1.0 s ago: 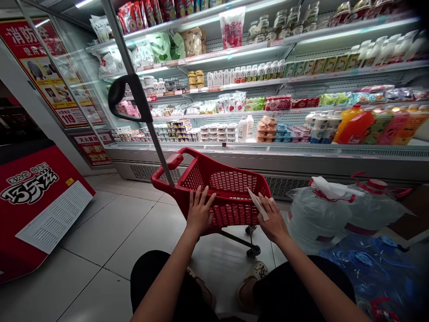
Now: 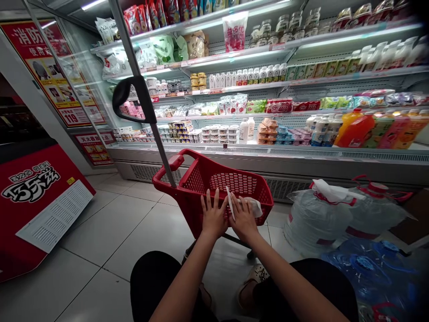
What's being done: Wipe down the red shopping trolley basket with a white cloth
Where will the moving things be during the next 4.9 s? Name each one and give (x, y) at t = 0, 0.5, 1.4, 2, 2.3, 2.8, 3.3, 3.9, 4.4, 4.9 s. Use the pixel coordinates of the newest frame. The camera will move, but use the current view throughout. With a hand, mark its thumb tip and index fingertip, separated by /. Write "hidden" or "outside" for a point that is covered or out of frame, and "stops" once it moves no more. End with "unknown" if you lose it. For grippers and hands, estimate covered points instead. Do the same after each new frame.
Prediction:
red shopping trolley: (214, 193) (212, 192) (213, 191) (221, 193) (224, 194) (224, 191) (220, 192) (218, 192) (226, 191) (230, 192)
white cloth: (245, 205) (257, 204) (235, 221) (224, 222) (232, 235) (233, 230) (255, 213) (234, 224) (252, 222) (263, 220)
left hand: (226, 218)/(228, 195) (220, 216)/(227, 194) (221, 204)/(206, 188) (214, 208)/(212, 193) (218, 207)/(215, 194) (216, 207)/(214, 196) (220, 208)/(215, 196) (215, 207)/(208, 193) (225, 213)/(223, 198) (221, 218)/(224, 202)
right hand: (235, 213)/(231, 196) (258, 209)/(255, 194) (242, 236)/(233, 211) (236, 243)/(218, 217) (249, 252)/(229, 227) (246, 248)/(228, 230) (253, 226)/(246, 211) (233, 242)/(221, 219) (245, 232)/(240, 213) (262, 228)/(253, 213)

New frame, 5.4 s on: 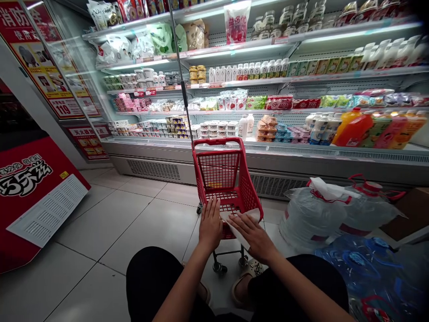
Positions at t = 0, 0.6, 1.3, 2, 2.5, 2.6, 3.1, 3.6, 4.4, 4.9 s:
red shopping trolley: (225, 189) (224, 188) (221, 188) (215, 189) (209, 191) (209, 192) (214, 192) (219, 190) (228, 189) (230, 188)
white cloth: (243, 226) (255, 194) (245, 211) (231, 214) (229, 193) (228, 195) (230, 198) (219, 206) (223, 201) (248, 188)
left hand: (218, 219)/(222, 200) (210, 217)/(217, 201) (207, 216)/(215, 204) (206, 210)/(205, 195) (204, 218)/(210, 201) (202, 219)/(209, 201) (198, 219)/(205, 202) (206, 216)/(205, 200) (208, 218)/(210, 197) (210, 215)/(208, 194)
right hand: (248, 238)/(230, 221) (260, 211)/(261, 193) (252, 222)/(241, 210) (232, 232)/(227, 215) (231, 203)/(224, 191) (228, 206)/(222, 194) (233, 210)/(224, 198) (215, 221)/(208, 206) (225, 212)/(214, 199) (240, 198)/(234, 186)

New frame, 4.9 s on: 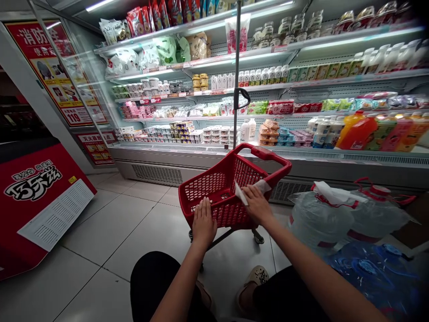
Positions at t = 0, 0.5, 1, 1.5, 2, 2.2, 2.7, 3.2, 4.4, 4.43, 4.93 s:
red shopping trolley: (232, 191) (232, 195) (225, 197) (222, 197) (219, 199) (216, 198) (211, 193) (207, 195) (205, 198) stops
white cloth: (250, 191) (260, 188) (252, 189) (271, 181) (274, 181) (271, 180) (251, 184) (250, 174) (249, 178) (250, 178) (245, 173)
left hand: (213, 218)/(211, 198) (208, 216)/(214, 198) (232, 209)/(235, 188) (229, 212)/(232, 190) (231, 211)/(238, 189) (227, 209)/(234, 189) (238, 202)/(240, 185) (242, 201)/(242, 189) (242, 203)/(245, 195) stops
right hand: (243, 202)/(236, 190) (258, 198)/(251, 185) (253, 200)/(244, 188) (269, 189)/(266, 176) (274, 188)/(266, 177) (271, 186)/(264, 173) (257, 193)/(247, 181) (258, 180)/(250, 171) (257, 182)/(248, 180) (259, 183)/(249, 180) (253, 177)/(241, 173)

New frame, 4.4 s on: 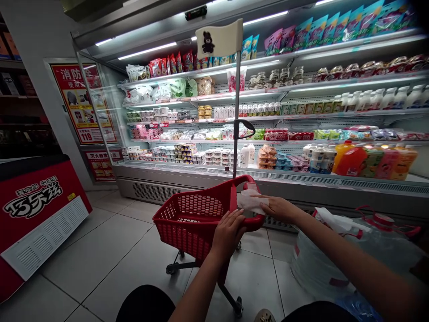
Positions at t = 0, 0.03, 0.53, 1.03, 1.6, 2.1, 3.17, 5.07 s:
red shopping trolley: (206, 221) (206, 221) (204, 222) (203, 224) (204, 224) (203, 225) (202, 221) (192, 230)
white cloth: (251, 201) (251, 202) (247, 196) (247, 189) (253, 200) (245, 203) (249, 206) (237, 187)
left hand: (244, 228)/(247, 219) (244, 228)/(247, 219) (244, 227)/(248, 217) (244, 231)/(248, 220) (244, 233)/(248, 222) (246, 231)/(249, 222) (236, 231)/(242, 220) (253, 229)/(255, 214)
right hand: (259, 206)/(249, 203) (261, 207)/(251, 203) (254, 201)/(243, 196) (254, 192)/(250, 192) (262, 206)/(254, 202) (255, 208)/(256, 214) (260, 213)/(249, 202) (242, 192)/(239, 189)

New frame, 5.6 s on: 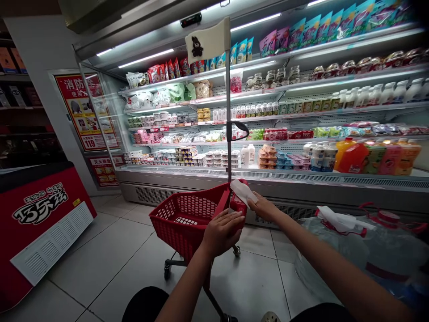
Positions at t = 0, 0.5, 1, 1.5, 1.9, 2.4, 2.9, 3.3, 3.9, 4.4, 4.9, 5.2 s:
red shopping trolley: (198, 222) (204, 220) (207, 217) (207, 215) (208, 212) (207, 212) (204, 215) (200, 217) (200, 217) (199, 216) (196, 217) (195, 217)
white cloth: (243, 192) (238, 196) (233, 200) (229, 204) (246, 193) (227, 202) (227, 198) (223, 204) (236, 191) (228, 210) (243, 188) (229, 201)
left hand: (238, 230)/(247, 218) (234, 224)/(234, 206) (226, 225)/(230, 207) (224, 221)/(228, 207) (213, 221)/(221, 204) (213, 221)/(219, 203) (218, 218)/(219, 196) (220, 222)/(215, 201) (224, 223)/(221, 203) stops

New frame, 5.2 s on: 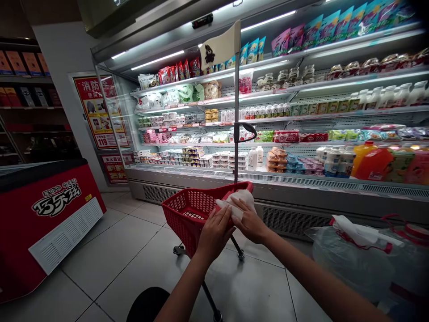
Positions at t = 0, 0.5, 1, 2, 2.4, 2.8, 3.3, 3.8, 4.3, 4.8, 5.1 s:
red shopping trolley: (202, 219) (199, 220) (197, 222) (196, 222) (201, 223) (209, 222) (208, 224) (220, 219) (221, 217) stops
white cloth: (238, 205) (239, 192) (235, 203) (232, 206) (231, 222) (239, 211) (241, 205) (237, 203) (251, 205) (236, 205) (257, 207)
left hand: (234, 226)/(233, 206) (234, 227)/(236, 208) (234, 234)/(227, 204) (228, 238)/(223, 206) (227, 240)/(222, 213) (233, 249)/(226, 215) (241, 237)/(243, 220) (222, 222)/(222, 206) (221, 218)/(222, 201) (218, 217)/(222, 202) (213, 216)/(218, 203)
right hand: (233, 214)/(225, 201) (234, 198)/(228, 192) (231, 219)/(220, 210) (233, 212)/(224, 210) (226, 230)/(220, 227) (243, 213)/(233, 205) (245, 207)/(237, 200) (240, 209)/(234, 197) (252, 210)/(247, 197) (241, 212)/(235, 202) (259, 208)/(253, 202)

